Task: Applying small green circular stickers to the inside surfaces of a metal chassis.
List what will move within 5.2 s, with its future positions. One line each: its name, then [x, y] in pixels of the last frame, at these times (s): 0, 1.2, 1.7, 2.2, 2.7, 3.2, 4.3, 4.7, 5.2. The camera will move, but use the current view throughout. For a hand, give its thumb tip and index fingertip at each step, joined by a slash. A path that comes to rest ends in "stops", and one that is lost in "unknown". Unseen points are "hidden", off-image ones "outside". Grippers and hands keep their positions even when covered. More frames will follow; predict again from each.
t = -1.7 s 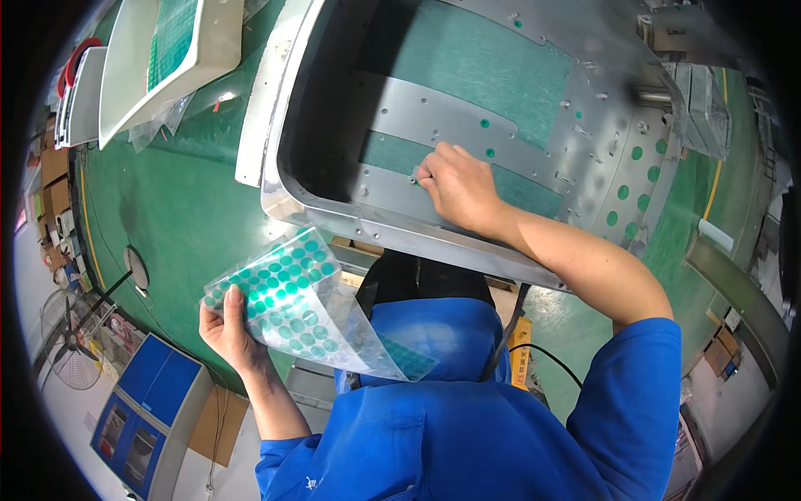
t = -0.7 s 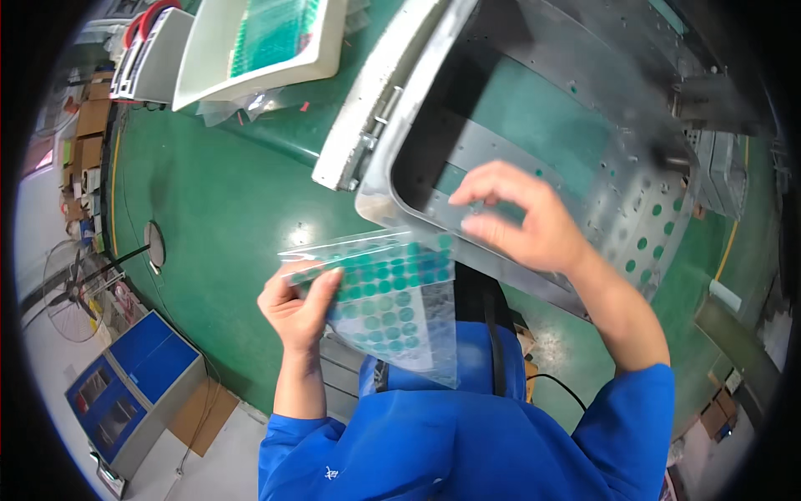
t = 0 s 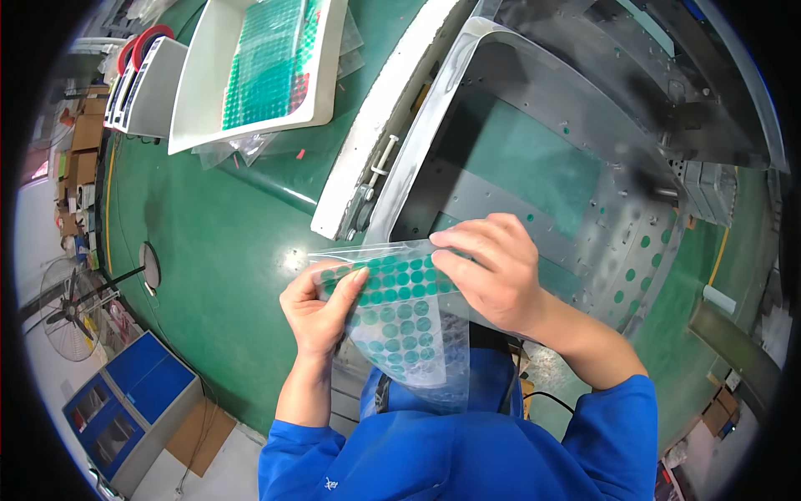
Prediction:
clear sheets of green dot stickers: [398, 311] [356, 322] [355, 319] [355, 320] [349, 319] [434, 296] [469, 393] [572, 359] [649, 236]
left hand: [361, 275]/[349, 270] [295, 304]/[286, 298] [295, 300]/[286, 296] [294, 299]/[286, 295] [284, 299]/[274, 293] [379, 253]/[369, 240] [471, 355]/[495, 371] [603, 329]/[623, 325] [658, 212]/[662, 202]
right hand: [451, 259]/[450, 257] [456, 116]/[450, 112] [458, 118]/[453, 114] [457, 117]/[457, 114] [470, 132]/[466, 122] [526, 149]/[516, 125] [515, 388]/[520, 378] [639, 346]/[656, 337] [684, 210]/[691, 208]

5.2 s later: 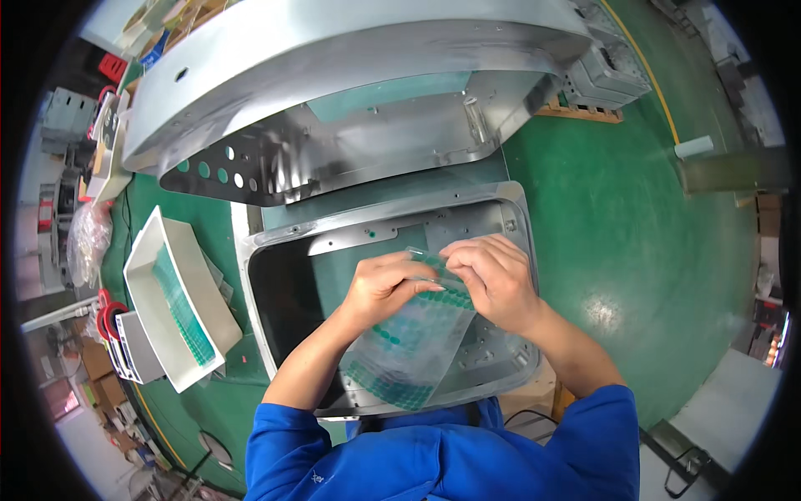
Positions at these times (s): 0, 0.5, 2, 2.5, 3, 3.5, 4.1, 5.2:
clear sheets of green dot stickers: [411, 336] [422, 310] [436, 311] [384, 321] [306, 342] [302, 327] [301, 322] [311, 330]
small green round sticker: [444, 262] [461, 197] [456, 199] hidden hidden hidden hidden hidden
small green round sticker: hidden hidden hidden hidden [305, 290] [309, 226] [311, 230] [312, 221]
left hand: [433, 289]/[430, 278] [419, 274]/[413, 267] [425, 275]/[419, 269] [365, 298]/[358, 288] [304, 322]/[297, 312] [297, 309]/[288, 299] [298, 311]/[287, 298] [281, 302]/[277, 297]
right hand: [459, 265]/[461, 261] [470, 194]/[471, 193] [463, 193]/[463, 187] [404, 240]/[397, 226] [312, 289]/[311, 282] [313, 219]/[315, 218] [315, 222]/[317, 220] [310, 211]/[314, 202]

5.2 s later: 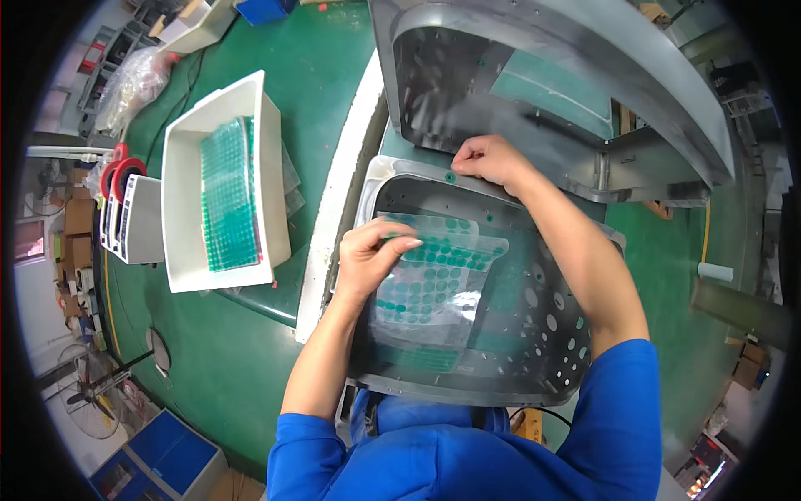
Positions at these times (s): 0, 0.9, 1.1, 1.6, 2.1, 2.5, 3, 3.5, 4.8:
clear sheets of green dot stickers: [429, 286] [276, 330] [280, 269] [300, 158] [492, 367] [486, 349] [470, 316] [467, 314] [467, 361]
gray metal chassis: [482, 286] [487, 298] [497, 273] [484, 280] [485, 270] stops
small green round sticker: hidden hidden hidden hidden hidden [520, 304] [496, 245] [483, 197] [484, 195]
left hand: [407, 243]/[403, 236] [260, 255]/[278, 230] [303, 203]/[316, 188] [323, 183]/[330, 172] [483, 317]/[477, 309] [484, 305]/[473, 302] [458, 259]/[451, 262] [446, 262]/[439, 267] [466, 317]/[458, 314]
right hand: [455, 167]/[459, 160] [722, 325]/[710, 284] [668, 324]/[657, 296] [621, 263]/[587, 260] [535, 354]/[548, 310] [523, 307]/[523, 297] [507, 243]/[510, 239] [492, 196]/[494, 193] [495, 316]/[494, 309]

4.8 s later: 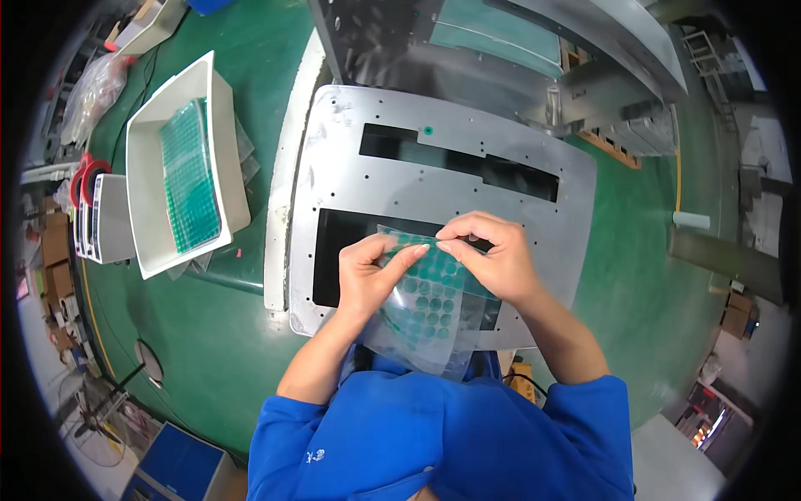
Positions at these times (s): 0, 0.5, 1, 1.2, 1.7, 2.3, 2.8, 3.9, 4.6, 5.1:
clear sheets of green dot stickers: [425, 298] [440, 298] [442, 297] [439, 297] [422, 327] [424, 328] [424, 328] [434, 356] [452, 358] [450, 358]
small green round sticker: [437, 240] [476, 192] stops
small green round sticker: hidden hidden hidden hidden [425, 267] [463, 210] [457, 206] [459, 214] stops
small green round sticker: hidden hidden hidden hidden hidden hidden hidden [457, 308] [521, 290] [520, 273]
left hand: [419, 251]/[412, 250] [429, 246]/[418, 255] [431, 246]/[423, 252] [428, 246]/[420, 253] [418, 283]/[412, 276] [419, 279]/[411, 280] [419, 279]/[411, 281] [428, 306]/[431, 302] [453, 306]/[452, 303] [449, 306]/[448, 304]
right hand: [449, 246]/[447, 239] [488, 192]/[485, 192] [485, 189]/[483, 192] [478, 191]/[483, 188] [436, 275]/[433, 268] [473, 212]/[472, 211] [466, 209]/[468, 206] [460, 318]/[461, 308] [525, 294]/[527, 293] [527, 277]/[528, 274]

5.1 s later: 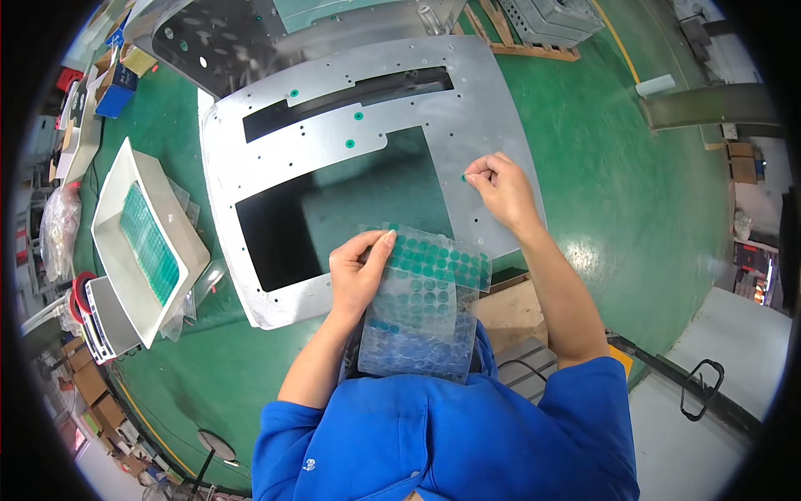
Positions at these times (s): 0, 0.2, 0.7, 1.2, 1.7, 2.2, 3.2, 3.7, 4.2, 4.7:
clear sheets of green dot stickers: [421, 294] [420, 294] [413, 304] [356, 331] [352, 367] [362, 373] [358, 377] [339, 376] [330, 372] [275, 386]
small green round sticker: hidden hidden hidden hidden [327, 323] [402, 259] [401, 248] [400, 244] [390, 259] [377, 281]
left hand: [391, 238]/[392, 238] [391, 238]/[392, 238] [381, 245]/[382, 243] [319, 294]/[317, 287] [332, 330]/[327, 325] [345, 338]/[344, 333] [340, 343]/[340, 338] [297, 342]/[299, 339] [276, 343]/[276, 339] [243, 364]/[241, 361]
right hand: [473, 178]/[474, 175] [473, 178]/[475, 176] [473, 175]/[480, 170] [367, 280]/[356, 259] [335, 327]/[332, 320] [407, 263]/[408, 261] [409, 251]/[411, 250] [400, 247]/[405, 234] [402, 254]/[415, 233] [296, 374]/[288, 353]

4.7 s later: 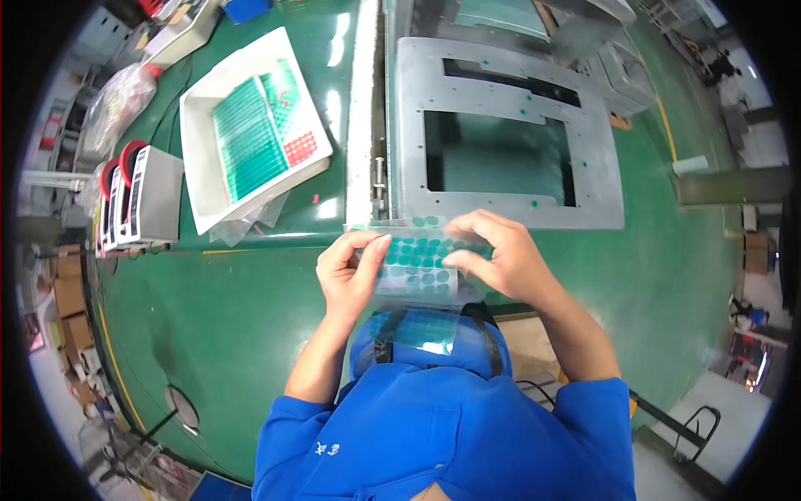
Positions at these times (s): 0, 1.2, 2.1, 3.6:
clear sheets of green dot stickers: [417, 273] [403, 231] [327, 226] hidden
small green round sticker: hidden [406, 182] [418, 157] [415, 153]
left hand: [384, 242]/[381, 240] [364, 198]/[351, 201] [279, 216]/[281, 220] unknown
right hand: [456, 256]/[456, 232] [418, 183]/[418, 176] [425, 154]/[426, 152] [418, 148]/[424, 142]

